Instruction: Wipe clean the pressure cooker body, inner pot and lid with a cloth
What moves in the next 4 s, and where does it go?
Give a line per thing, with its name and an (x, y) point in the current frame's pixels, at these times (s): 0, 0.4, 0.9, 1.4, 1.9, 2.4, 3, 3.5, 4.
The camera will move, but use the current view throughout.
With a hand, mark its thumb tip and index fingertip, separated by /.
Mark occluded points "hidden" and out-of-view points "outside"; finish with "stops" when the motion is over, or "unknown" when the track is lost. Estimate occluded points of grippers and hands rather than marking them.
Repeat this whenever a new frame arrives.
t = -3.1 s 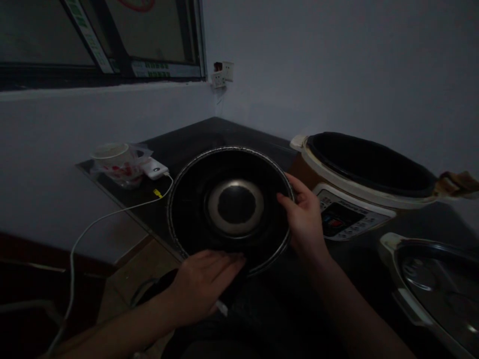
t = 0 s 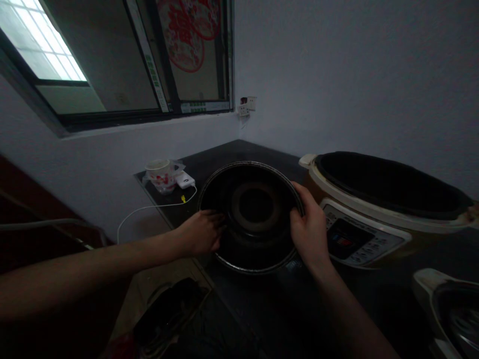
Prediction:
black cloth with white tag: (222, 224) (223, 212) (239, 240) (266, 253) (230, 230) (247, 240) (271, 255) (227, 221) (273, 256)
left hand: (223, 239)/(229, 231) (226, 224)/(227, 219) (241, 253)/(249, 240) (257, 274)/(272, 242) (235, 247)/(236, 234) unknown
right hand: (294, 210)/(285, 182) (293, 211)/(285, 181) (286, 214)/(281, 184) (287, 212)/(285, 185) (293, 205)/(282, 176) (293, 220)/(290, 188) (292, 224)/(292, 194) stops

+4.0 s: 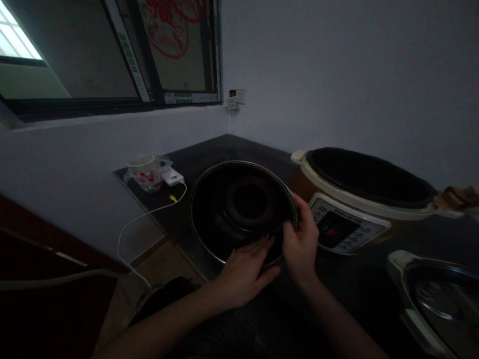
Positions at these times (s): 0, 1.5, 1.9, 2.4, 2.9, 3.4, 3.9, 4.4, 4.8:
black inner pot: (245, 216) (240, 213) (245, 211) (244, 208) (243, 208) (257, 219) (253, 218) (250, 219) (243, 212)
black cloth with white tag: (269, 250) (248, 240) (274, 242) (219, 213) (266, 241) (255, 254) (233, 238) (245, 235) (278, 240)
left hand: (280, 270)/(277, 241) (250, 246)/(262, 234) (274, 243)/(280, 227) (224, 225)/(224, 220) (269, 255)/(269, 234) (247, 278)/(265, 249) (230, 276)/(242, 243) (249, 247)/(254, 240) (283, 237)/(291, 221)
right hand: (288, 218)/(286, 192) (282, 219)/(284, 191) (285, 223)/(289, 193) (283, 220)/(289, 192) (284, 215)/(290, 193) (297, 206)/(298, 181) (293, 214)/(286, 184) (291, 214)/(289, 193) (286, 223)/(289, 198)

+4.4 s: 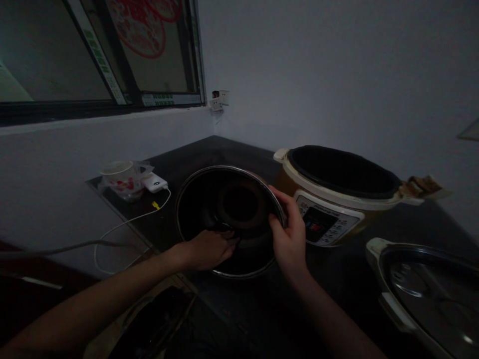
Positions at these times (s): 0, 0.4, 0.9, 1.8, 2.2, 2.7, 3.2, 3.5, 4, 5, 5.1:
black inner pot: (232, 221) (226, 215) (229, 214) (227, 215) (233, 217) (235, 216) (233, 217) (237, 213) (235, 217) stops
black cloth with white tag: (232, 237) (264, 239) (221, 239) (261, 248) (249, 253) (214, 234) (248, 252) (272, 242) (268, 233) (263, 220) (262, 211)
left hand: (236, 249)/(242, 241) (268, 236)/(276, 220) (225, 251)/(232, 240) (260, 238)/(269, 217) (236, 272)/(256, 247) (222, 258)/(224, 232) (253, 252)/(265, 243) (272, 241)/(283, 228) unknown
right hand: (272, 213)/(269, 193) (269, 222)/(271, 197) (271, 220)/(272, 196) (269, 215)/(271, 200) (273, 208)/(278, 186) (272, 210)/(269, 185) (275, 216)/(272, 189) (279, 219)/(278, 189) stops

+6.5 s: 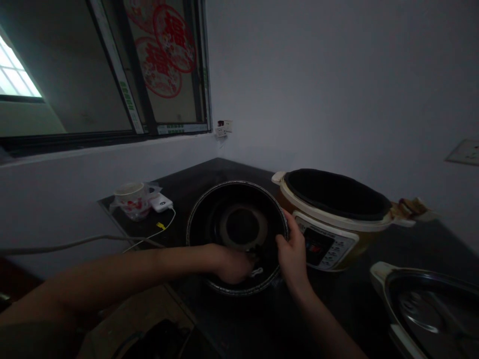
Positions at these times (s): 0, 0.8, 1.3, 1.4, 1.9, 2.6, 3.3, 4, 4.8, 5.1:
black cloth with white tag: (254, 263) (243, 216) (235, 251) (238, 250) (257, 251) (248, 214) (257, 239) (232, 250) (242, 226) (245, 255)
left hand: (246, 272)/(255, 262) (239, 218)/(247, 205) (222, 249)/(224, 252) (228, 247)/(230, 250) (246, 260)/(249, 255) (244, 218)/(243, 211) (258, 247)/(263, 240) (227, 256)/(229, 251) (241, 230)/(237, 227) (236, 262)/(240, 253)

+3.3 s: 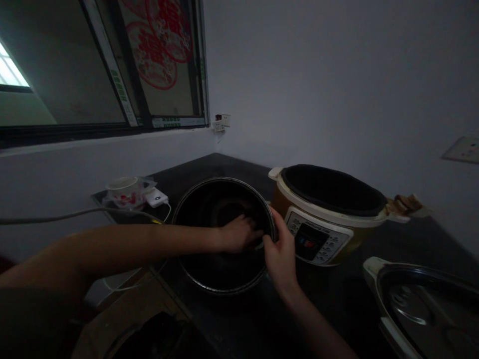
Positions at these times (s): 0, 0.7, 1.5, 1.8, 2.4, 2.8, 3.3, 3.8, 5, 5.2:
black inner pot: (224, 235) (228, 231) stops
black cloth with white tag: (252, 234) (228, 245) (238, 222) (241, 250) (245, 208) (220, 225) (256, 244) (243, 204) (248, 217) (250, 220)
left hand: (253, 243)/(258, 235) (223, 251)/(224, 246) (236, 226)/(233, 222) (231, 257)/(236, 249) (245, 216)/(247, 204) (211, 232)/(213, 233) (250, 256)/(254, 250) (242, 210)/(243, 203) (246, 222)/(249, 213) (248, 228)/(252, 219)

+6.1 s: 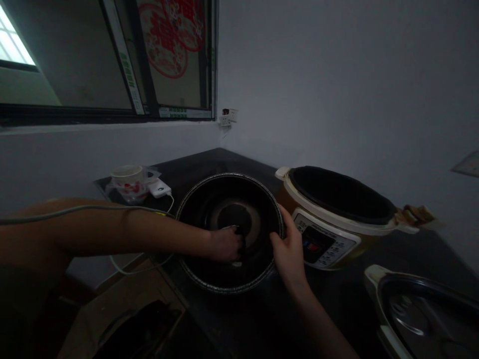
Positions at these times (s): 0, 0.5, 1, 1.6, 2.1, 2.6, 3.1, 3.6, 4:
black cloth with white tag: (239, 246) (257, 218) (235, 248) (243, 212) (224, 231) (240, 208) (223, 242) (262, 249) (250, 253)
left hand: (233, 256)/(234, 258) (252, 224)/(259, 220) (226, 250)/(231, 251) (237, 220)/(243, 213) (219, 237)/(222, 236) (239, 211)/(245, 206) (216, 254)/(219, 241) (254, 269)/(266, 255) (239, 263)/(253, 259)

